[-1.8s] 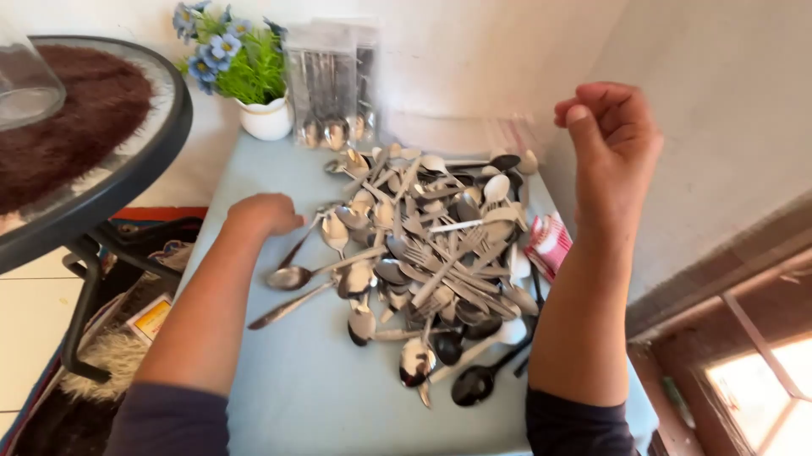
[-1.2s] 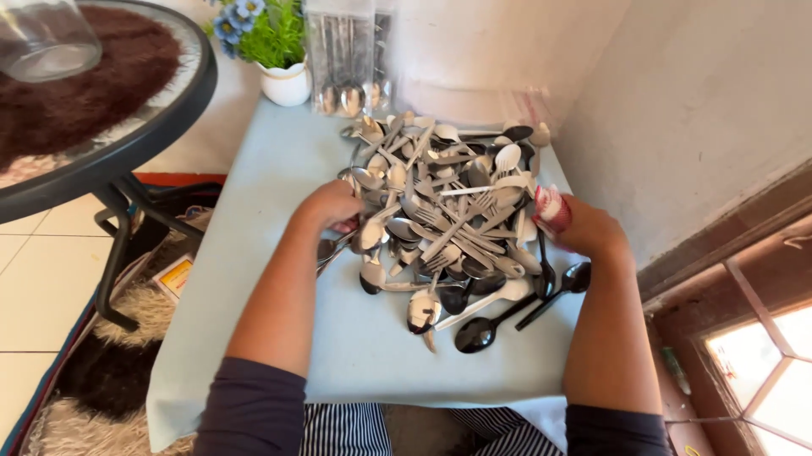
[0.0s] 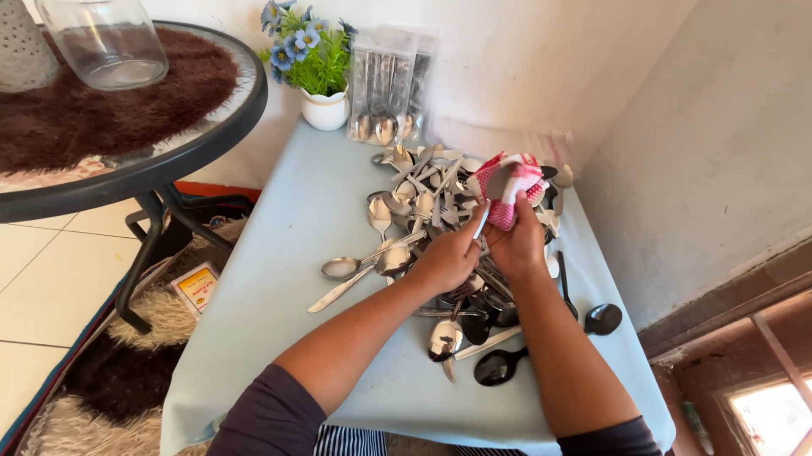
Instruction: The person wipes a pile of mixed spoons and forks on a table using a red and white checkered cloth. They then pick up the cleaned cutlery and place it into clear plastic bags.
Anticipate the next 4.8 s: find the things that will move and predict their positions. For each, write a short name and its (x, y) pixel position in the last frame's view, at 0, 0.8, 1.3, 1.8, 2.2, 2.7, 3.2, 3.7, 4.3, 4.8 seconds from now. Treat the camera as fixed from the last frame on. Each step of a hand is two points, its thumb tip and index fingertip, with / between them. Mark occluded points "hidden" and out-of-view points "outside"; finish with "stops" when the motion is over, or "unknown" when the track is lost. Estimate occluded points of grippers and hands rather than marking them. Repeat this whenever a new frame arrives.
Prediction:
red and white checkered cloth: (510, 186) (536, 191) (528, 196) (536, 189) (537, 188) (534, 193) (527, 195) (529, 195) (513, 200) (508, 201)
metal spoon: (487, 213) (503, 223) (497, 226) (503, 220) (504, 221) (503, 223) (514, 209) (523, 196) (523, 186) (513, 188)
left hand: (478, 244)/(482, 203) (482, 250)/(499, 230) (482, 251)/(499, 231) (485, 250)/(500, 231) (480, 248)/(500, 237) (483, 243)/(497, 242) (480, 242)/(487, 243) stops
right hand: (522, 195)/(504, 187) (517, 194)/(550, 173) (511, 194)/(535, 180) (521, 189)/(554, 175) (511, 190)/(546, 170) (517, 185)/(535, 175) (508, 191)/(525, 180) (512, 185)/(528, 177) (492, 195)/(507, 185) (490, 198)/(504, 188)

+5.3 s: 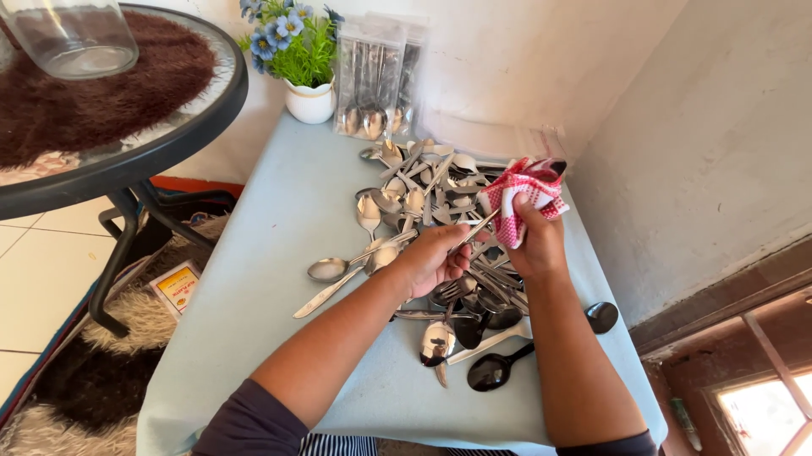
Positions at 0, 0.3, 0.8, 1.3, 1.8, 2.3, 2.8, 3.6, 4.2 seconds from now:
red and white checkered cloth: (524, 195) (521, 197) (526, 200) (531, 197) (542, 196) (540, 195) (529, 199) stops
metal spoon: (497, 212) (471, 195) (482, 197) (488, 218) stops
left hand: (467, 227)/(475, 239) (452, 223)/(459, 221) (448, 221)/(454, 220) (453, 231)/(463, 229) (462, 243)/(473, 238) (459, 243)/(472, 236) stops
right hand: (507, 192)/(519, 180) (534, 191)/(518, 187) (544, 188)/(522, 180) (524, 191)/(534, 180) (544, 185)/(548, 174) (540, 183)/(549, 168) (530, 183)/(534, 173) (522, 191)/(532, 176) (529, 188)/(530, 181)

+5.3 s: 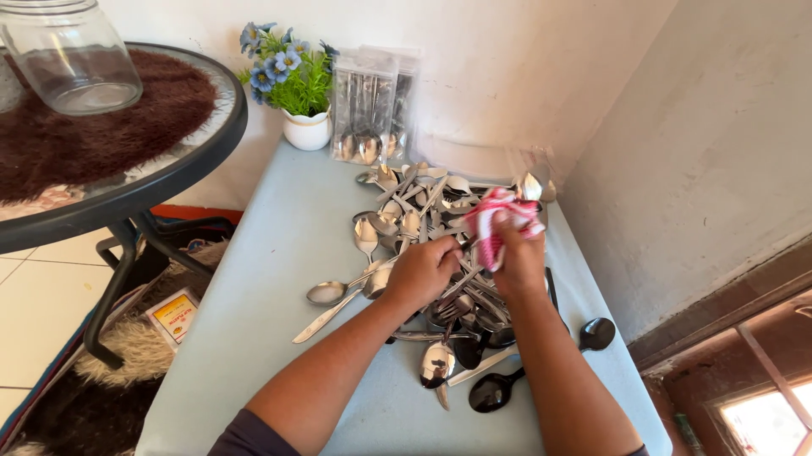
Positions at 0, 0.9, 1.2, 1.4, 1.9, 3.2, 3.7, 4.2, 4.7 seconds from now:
red and white checkered cloth: (501, 222) (484, 232) (477, 235) (458, 237) (490, 228) (502, 221) stops
metal spoon: (491, 222) (486, 215) (471, 210) (440, 186) (443, 197) (471, 233) stops
left hand: (457, 256)/(461, 258) (476, 220)/(475, 204) (467, 219)/(471, 219) (441, 192)/(449, 189) (438, 203)/(447, 203) (469, 236)/(467, 236) (467, 237)/(464, 236) (466, 235)/(465, 230) (464, 240)/(466, 238)
right hand: (491, 211)/(498, 204) (458, 229)/(472, 211) (451, 239)/(461, 218) (440, 245)/(451, 227) (467, 226)/(480, 212) (490, 215)/(496, 215) (506, 207)/(509, 207) (492, 214)/(498, 210) (498, 210)/(503, 208)

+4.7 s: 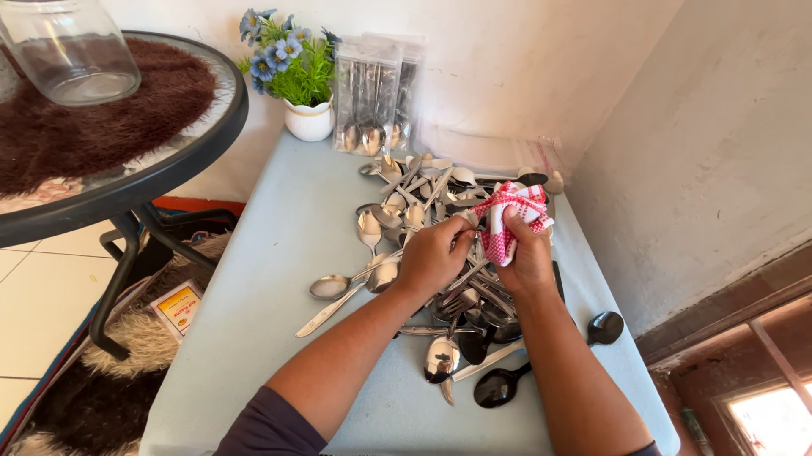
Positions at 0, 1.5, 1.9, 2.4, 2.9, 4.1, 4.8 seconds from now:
red and white checkered cloth: (514, 217) (504, 219) (506, 220) (507, 220) (509, 219) (504, 221) (500, 195)
metal spoon: (482, 228) (473, 226) (475, 226) (475, 224) (478, 224) (472, 228) (471, 215)
right hand: (506, 205)/(511, 203) (500, 211)/(502, 210) (502, 212)/(504, 212) (502, 211)/(504, 211) (505, 211)/(507, 210) (496, 216)/(501, 215) (491, 186)/(495, 185)

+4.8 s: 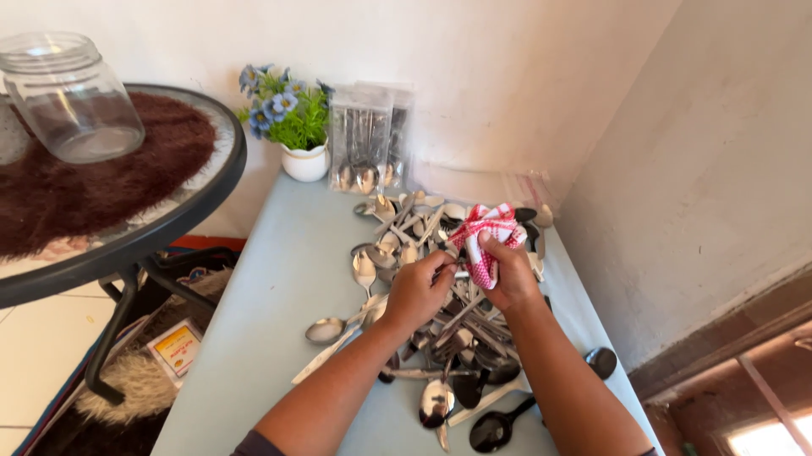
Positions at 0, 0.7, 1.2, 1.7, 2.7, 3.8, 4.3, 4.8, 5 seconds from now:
metal spoon: (462, 258) (459, 257) (454, 257) (460, 257) (456, 260) (458, 259) (438, 238) (331, 222) (331, 239)
left hand: (452, 269)/(456, 269) (447, 265)/(451, 263) (444, 266)/(449, 261) (446, 265)/(452, 260) (445, 269)/(451, 263) (448, 275)/(461, 259) (427, 255)/(438, 238) (319, 243)/(330, 228) (320, 250)/(331, 244)
right hand: (479, 230)/(484, 229) (486, 233)/(486, 236) (479, 245)/(480, 240) (491, 235)/(489, 232) (478, 237)/(481, 234) (488, 235)/(490, 232) (498, 233)/(494, 226) stops

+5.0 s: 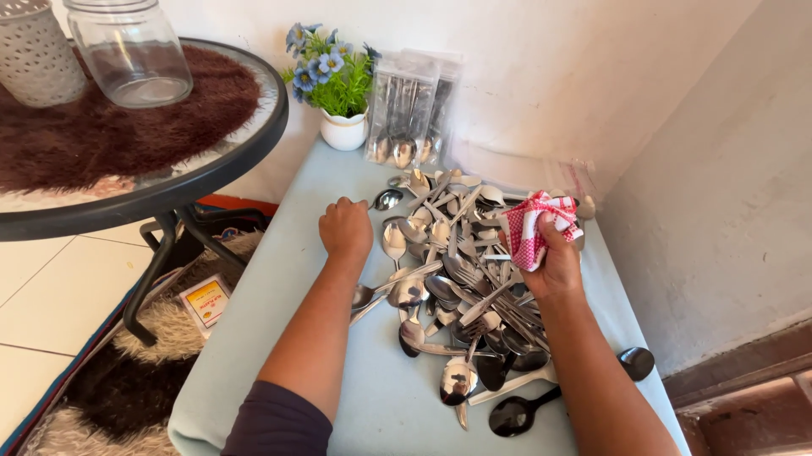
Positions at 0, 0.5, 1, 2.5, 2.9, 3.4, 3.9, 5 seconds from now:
red and white checkered cloth: (542, 224) (540, 225) (540, 227) (528, 229) (527, 230) (517, 230) (517, 230) (530, 224)
metal spoon: (365, 209) (328, 207) (325, 214) stops
metal spoon: (386, 285) (386, 285) (385, 284) (496, 246) (492, 244) (484, 242) (485, 241) (495, 247)
left hand: (353, 219)/(363, 215) (322, 218)/(328, 213) (380, 295)/(379, 278) (488, 257)/(492, 253) (478, 252)/(483, 249) (474, 250)/(478, 245) (475, 250)/(478, 244) (488, 260)/(498, 261)
right hand: (544, 213)/(542, 209) (544, 214)/(543, 210) (543, 215)/(542, 211) (513, 224)/(520, 214) (511, 226)/(518, 217) (503, 231)/(508, 220) (501, 222)/(510, 216) (508, 224)/(534, 204)

